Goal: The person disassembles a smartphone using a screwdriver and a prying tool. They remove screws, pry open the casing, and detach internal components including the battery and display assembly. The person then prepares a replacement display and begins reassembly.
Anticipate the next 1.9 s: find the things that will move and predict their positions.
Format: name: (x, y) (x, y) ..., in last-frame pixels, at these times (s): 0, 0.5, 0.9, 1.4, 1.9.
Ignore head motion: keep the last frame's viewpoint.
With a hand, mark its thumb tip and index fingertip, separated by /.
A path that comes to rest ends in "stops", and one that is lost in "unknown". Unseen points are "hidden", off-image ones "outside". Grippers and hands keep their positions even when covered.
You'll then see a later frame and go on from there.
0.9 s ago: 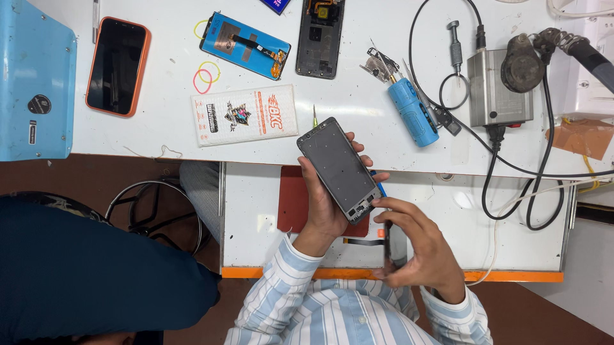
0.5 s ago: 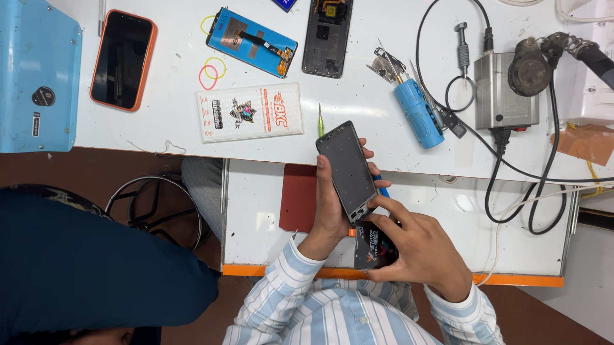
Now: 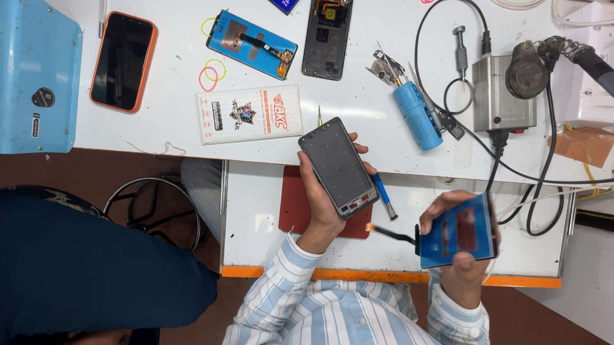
dark gray smartphone frame: (338, 168) (337, 171) (341, 175) (345, 177) (354, 179)
blue-backed replacement display with flex cable: (457, 231) (440, 219) (430, 217) (425, 214) (425, 204)
left hand: (299, 154)/(352, 136) (304, 183)/(350, 141) (312, 195)/(355, 145) (324, 204)/(357, 149) (329, 195)/(366, 151)
right hand: (457, 253)/(443, 202) (424, 231)/(439, 185) (404, 231)/(428, 186) (394, 229)/(422, 185) (413, 218)/(423, 167)

